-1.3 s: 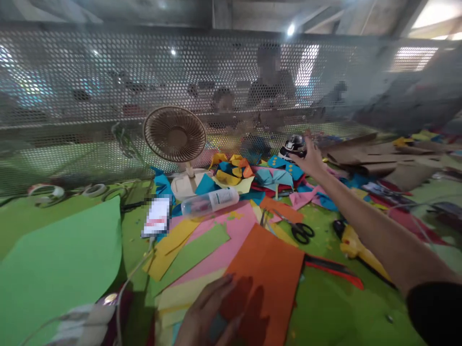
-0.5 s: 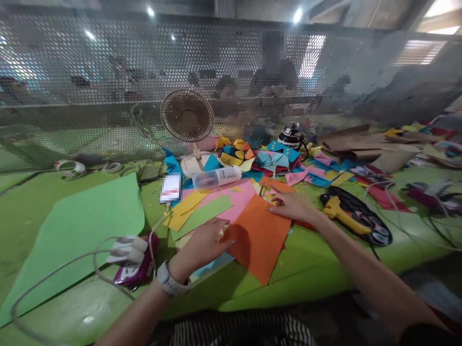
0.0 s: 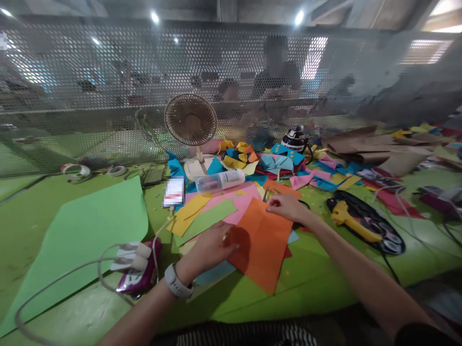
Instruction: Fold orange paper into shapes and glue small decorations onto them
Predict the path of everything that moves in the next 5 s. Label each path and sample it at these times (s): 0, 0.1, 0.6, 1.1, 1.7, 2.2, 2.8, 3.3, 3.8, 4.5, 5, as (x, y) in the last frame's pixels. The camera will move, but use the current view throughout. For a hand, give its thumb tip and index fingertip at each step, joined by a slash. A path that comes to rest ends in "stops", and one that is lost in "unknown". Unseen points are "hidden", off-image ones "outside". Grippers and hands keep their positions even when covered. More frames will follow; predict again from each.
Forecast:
orange paper sheet: (260, 242) (259, 239) (257, 235) (251, 207) (228, 204) (235, 207) (233, 224) (236, 222) (238, 230) stops
right hand: (268, 209)/(270, 208) (267, 205)/(271, 207) (268, 201)/(269, 202) (275, 190)/(276, 189) (267, 208)/(263, 187) (270, 215)/(255, 204) (268, 224)/(257, 225) (259, 227)/(267, 232) (261, 238)/(255, 222) (258, 277)/(245, 238) (258, 279)/(245, 240)

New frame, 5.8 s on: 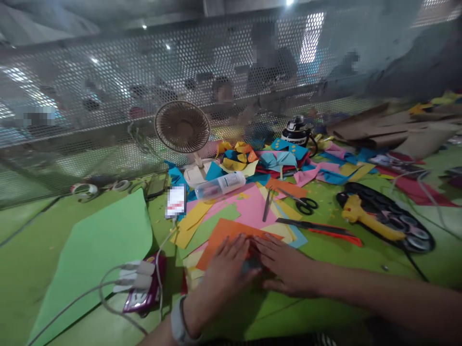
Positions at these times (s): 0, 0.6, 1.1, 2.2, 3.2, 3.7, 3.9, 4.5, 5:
orange paper sheet: (231, 239) (228, 248) (229, 253) (230, 254) (232, 252) (234, 257) (232, 257) (233, 268) (231, 253)
left hand: (255, 270)/(249, 244) (274, 321)/(258, 253) (275, 322)/(259, 254) (275, 320)/(260, 256) (276, 319)/(261, 255) (246, 338)/(236, 273) (244, 342)/(234, 275) outside/(235, 287) unknown
right hand: (263, 290)/(250, 250) (268, 293)/(253, 251) (275, 284)/(262, 244) (275, 284)/(263, 244) unknown

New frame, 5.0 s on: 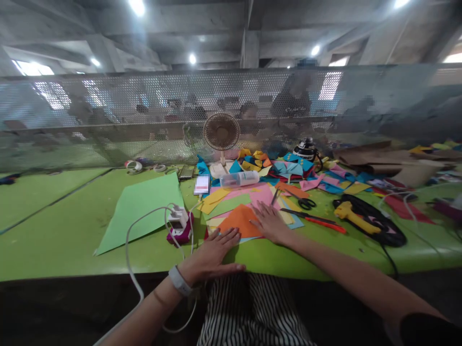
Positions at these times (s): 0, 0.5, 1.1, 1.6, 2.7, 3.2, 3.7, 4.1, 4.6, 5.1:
orange paper sheet: (241, 222) (243, 221) (252, 220) (258, 204) (255, 228) (258, 218) (256, 213) (245, 195) (242, 196) (245, 199)
right hand: (251, 219)/(253, 203) (251, 220)/(254, 208) (253, 210)/(257, 208) (265, 191)/(270, 190) (271, 222)/(259, 216) (274, 236)/(263, 224) (270, 225)/(266, 222) (274, 206)/(266, 195) (267, 198)/(268, 203) (263, 206)/(268, 210)

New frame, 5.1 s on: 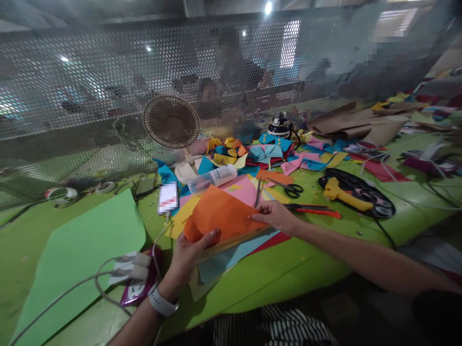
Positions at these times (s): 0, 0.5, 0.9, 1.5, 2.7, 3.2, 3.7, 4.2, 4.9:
orange paper sheet: (224, 215) (224, 220) (228, 223) (227, 223) (230, 224) (229, 223) (229, 224) (229, 226) (230, 229)
left hand: (218, 231)/(214, 223) (215, 232)/(196, 208) (245, 280)/(244, 236) (244, 279)/(244, 234) (246, 275)/(247, 233) unknown
right hand: (249, 219)/(256, 219) (249, 220)/(259, 221) (248, 225)/(261, 224) (253, 224)/(254, 219) (257, 219)/(257, 222) (257, 227)/(269, 227) (263, 221)/(280, 226) (252, 280)/(246, 234) (274, 274)/(268, 232)

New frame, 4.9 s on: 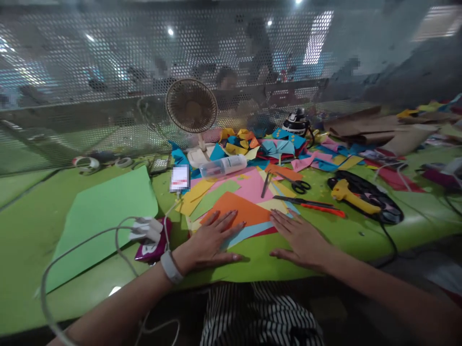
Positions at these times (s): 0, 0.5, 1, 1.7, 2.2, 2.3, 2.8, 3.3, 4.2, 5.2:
orange paper sheet: (235, 210) (234, 214) (236, 215) (230, 195) (251, 212) (252, 217) (254, 211) (254, 204) (254, 205) (257, 201)
left hand: (239, 261)/(245, 223) (213, 272)/(219, 232) (210, 271)/(216, 233) (215, 219)/(194, 186) (224, 225)/(240, 222) (226, 230)/(241, 227) (232, 229)/(235, 231) (239, 215)/(235, 223) (235, 209)/(232, 207) (252, 242)/(260, 215)
right hand: (271, 255)/(269, 219) (272, 254)/(269, 221) (236, 198)/(242, 194) (246, 193)/(244, 189) (270, 209)/(261, 212) (272, 216)/(261, 217) (272, 228)/(262, 219) unknown

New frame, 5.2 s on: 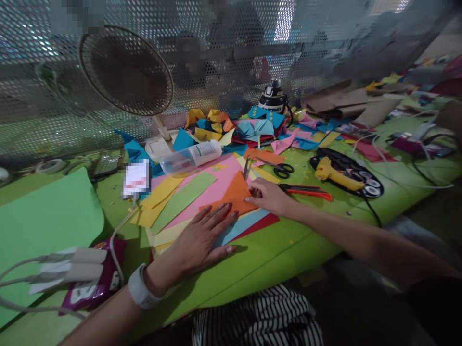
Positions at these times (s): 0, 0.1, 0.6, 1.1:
left hand: (234, 251)/(240, 215) (234, 251)/(240, 215) (233, 252)/(238, 217) (227, 258)/(234, 219)
right hand: (246, 200)/(251, 197) (246, 200)/(251, 197) (239, 230)/(233, 205) (256, 251)/(240, 208)

